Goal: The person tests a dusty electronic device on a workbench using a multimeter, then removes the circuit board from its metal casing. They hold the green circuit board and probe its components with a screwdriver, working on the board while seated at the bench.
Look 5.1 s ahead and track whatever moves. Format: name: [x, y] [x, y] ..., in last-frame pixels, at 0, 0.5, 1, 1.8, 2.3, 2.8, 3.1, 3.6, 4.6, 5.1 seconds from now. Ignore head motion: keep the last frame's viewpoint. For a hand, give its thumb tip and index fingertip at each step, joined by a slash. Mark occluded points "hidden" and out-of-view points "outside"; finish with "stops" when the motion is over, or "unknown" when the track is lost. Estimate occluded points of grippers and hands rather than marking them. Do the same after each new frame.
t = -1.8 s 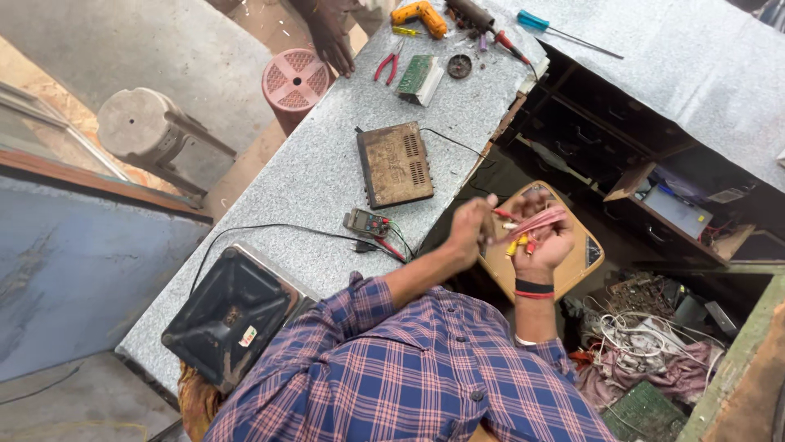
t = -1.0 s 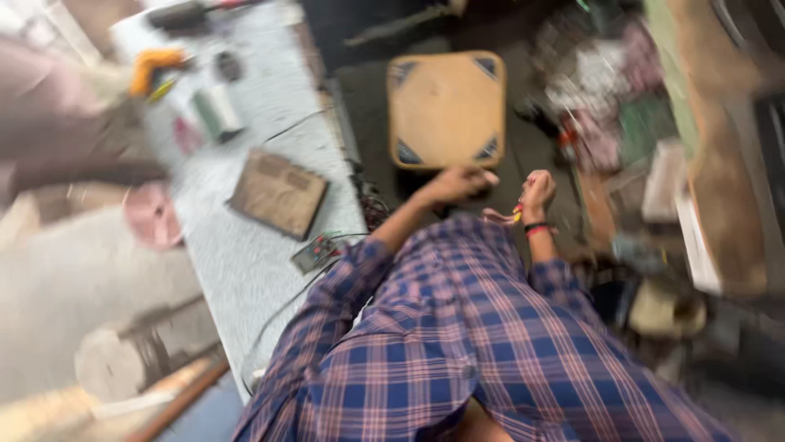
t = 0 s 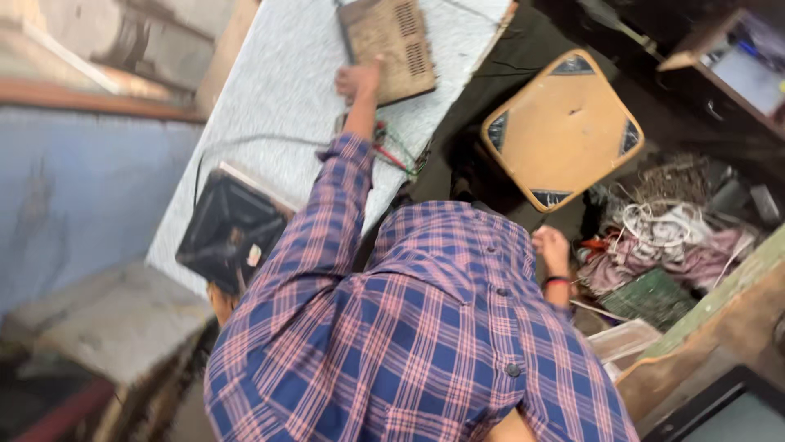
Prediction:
dusty brown metal device with power cord: [389, 49] [411, 38] [456, 16] outside [552, 14] [547, 15] outside outside outside outside
left hand: [388, 39]/[328, 55] [415, 27]/[404, 42] [442, 40]/[450, 33] [456, 38]/[462, 66] outside [440, 38]/[410, 42] outside [445, 49]/[435, 45] outside outside
right hand: [540, 209]/[535, 206] [507, 65]/[501, 69] [484, 31]/[473, 29] outside outside outside outside outside outside outside

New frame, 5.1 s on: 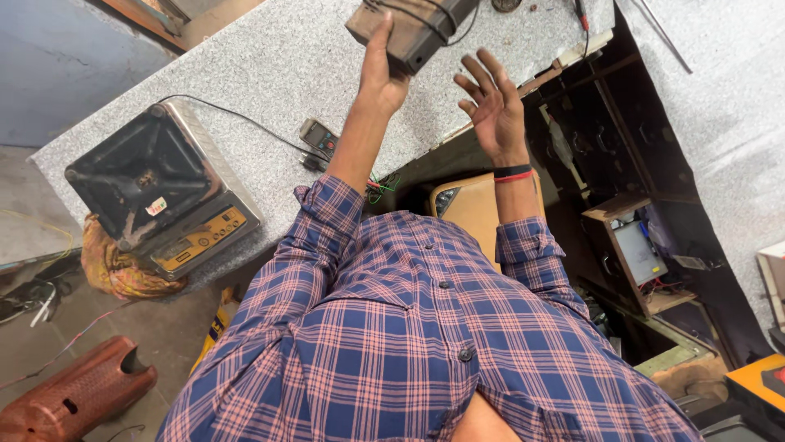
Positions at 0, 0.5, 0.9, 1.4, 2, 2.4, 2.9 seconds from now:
green circuit board with heat sink: outside outside outside outside [408, 41] [421, 56] [430, 64]
tan square stool with dark corners: [481, 215] [481, 215] [481, 215] [481, 215] [494, 213] [487, 205] [507, 188]
left hand: outside outside/[411, 6] [379, 100]/[390, 105] outside/[430, 18] [417, 71]/[413, 74] [426, 98]/[420, 96] [433, 107]/[425, 101]
right hand: [506, 73]/[483, 45] [500, 139]/[485, 139] [489, 161]/[474, 164] [453, 169]/[448, 172] [437, 188]/[453, 156] [429, 185]/[434, 155] [548, 103]/[547, 104]

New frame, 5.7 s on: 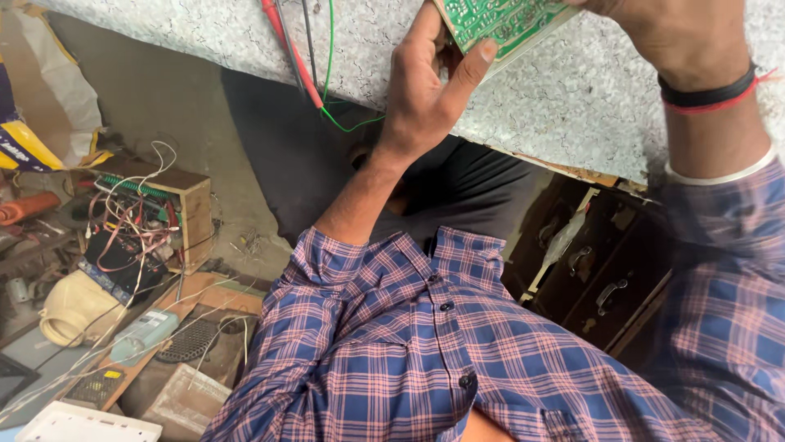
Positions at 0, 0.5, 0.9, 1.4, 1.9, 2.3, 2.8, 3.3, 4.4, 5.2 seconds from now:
green circuit board with heat sink: [503, 22] [503, 12] [488, 20] [478, 23] [478, 23] [477, 24] [478, 20] stops
yellow-handled screwdriver: hidden [676, 0] [656, 12] [641, 18] [639, 24] [632, 28] [631, 31] [630, 34] [631, 28] [628, 26]
left hand: [491, 48]/[481, 24] [482, 53]/[480, 8] [472, 52]/[464, 3] [478, 58]/[466, 9] [477, 55]/[467, 6] [476, 56]/[467, 5] [473, 57]/[466, 11] [476, 56]/[470, 3] stops

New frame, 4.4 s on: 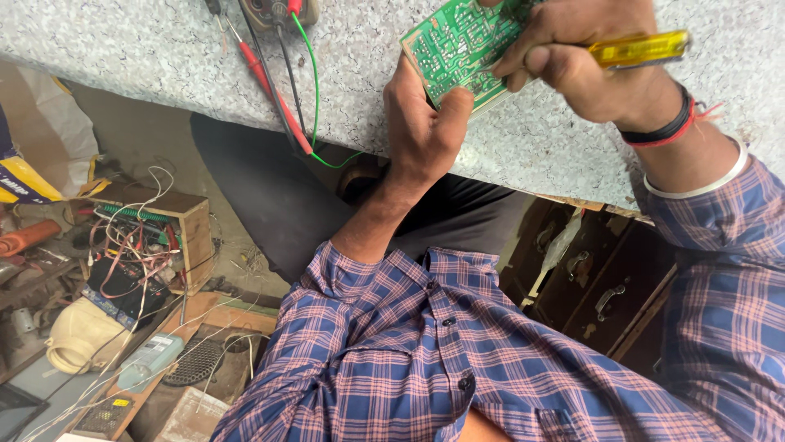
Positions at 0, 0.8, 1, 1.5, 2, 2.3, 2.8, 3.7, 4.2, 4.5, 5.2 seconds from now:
green circuit board with heat sink: [464, 54] [464, 52] [463, 52] [460, 51] [459, 50] [463, 49] [461, 48] [461, 44] [449, 46] [441, 48] [450, 49]
yellow-handled screwdriver: [612, 53] [609, 54] [613, 50] [611, 51] [612, 46] [616, 45] [609, 50] [606, 54] [512, 35] [501, 42] [501, 46]
left hand: [460, 88]/[455, 41] [461, 85]/[455, 36] [461, 86]/[454, 36] [456, 84]/[454, 37] [454, 85]/[454, 39] [461, 81]/[452, 27] [456, 81]/[455, 34] [454, 80]/[450, 37] [442, 85]/[435, 49] [437, 86]/[428, 43] [472, 85]/[435, 36]
right hand: [540, 44]/[516, 64] [534, 50]/[516, 66] [533, 48]/[513, 67] [530, 45]/[516, 71] [540, 39]/[514, 61] [538, 47]/[525, 73] [540, 49]/[523, 75] [528, 44]/[522, 73] [464, 57]/[471, 4] [469, 76]/[457, 14] [452, 60]/[480, 2]

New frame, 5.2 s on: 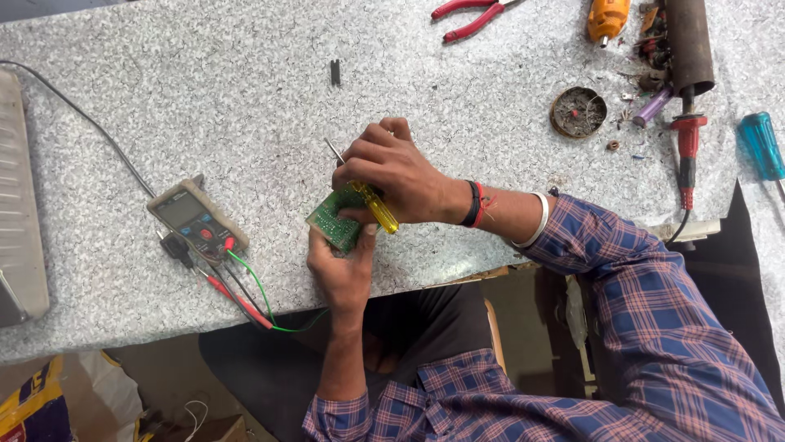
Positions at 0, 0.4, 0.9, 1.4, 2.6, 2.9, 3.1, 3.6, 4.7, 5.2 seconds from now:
green circuit board with heat sink: [345, 215] [344, 213] [348, 216] [351, 214] [340, 186] [337, 194] [344, 188] [340, 186] [344, 189] [347, 188]
yellow-handled screwdriver: [370, 200] [375, 201] [378, 202] [381, 198] [382, 188] [378, 191] [385, 163] [381, 176] [402, 156] [402, 160]
left hand: [373, 227]/[340, 210] [356, 229]/[330, 212] [366, 225]/[343, 215] [369, 229]/[335, 211] [347, 202]/[324, 188] [348, 203]/[333, 191] [348, 203]/[335, 192] [347, 204]/[333, 192] [323, 208]/[341, 197] [324, 209]/[346, 201]
right hand: [346, 221]/[341, 186] [344, 214]/[347, 186] [347, 217]/[348, 189] [347, 211]/[351, 188] [348, 191]/[355, 172] [348, 194]/[352, 176] [346, 175]/[351, 159] [355, 197]/[349, 175] [379, 192]/[368, 185] [381, 197]/[370, 193]

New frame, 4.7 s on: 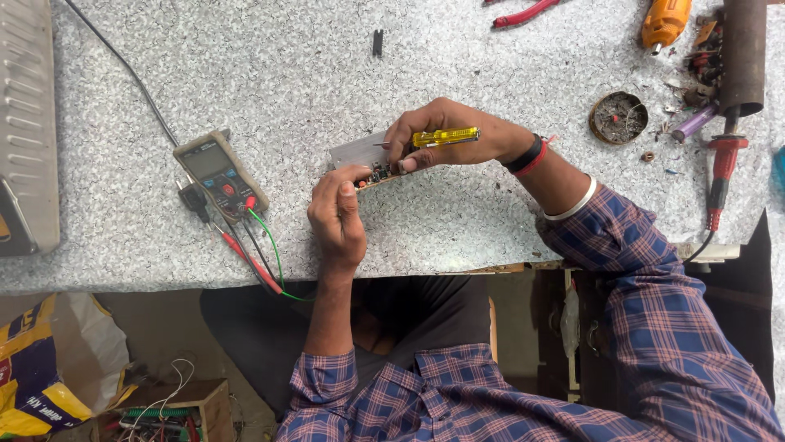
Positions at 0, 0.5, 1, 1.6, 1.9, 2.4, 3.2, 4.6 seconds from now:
green circuit board with heat sink: [370, 165] [374, 165] [377, 165] [357, 164] [351, 164] [383, 160] [396, 160] [380, 161]
yellow-handled screwdriver: [434, 139] [434, 143] [436, 140] [407, 124] [404, 125] [419, 97] [435, 95] [418, 94]
left hand: [347, 181]/[365, 173] [348, 182]/[369, 178] [353, 182]/[367, 177] [328, 177]/[312, 168] [319, 178]/[305, 177] [347, 199]/[341, 192] [364, 198]/[368, 187] [351, 207]/[348, 191]
right hand: [406, 173]/[396, 164] [407, 178]/[396, 173] [408, 178]/[397, 173] [377, 161]/[366, 151] [374, 163]/[359, 150] [382, 129]/[373, 118] [401, 122]/[392, 118] [383, 122]/[375, 120]

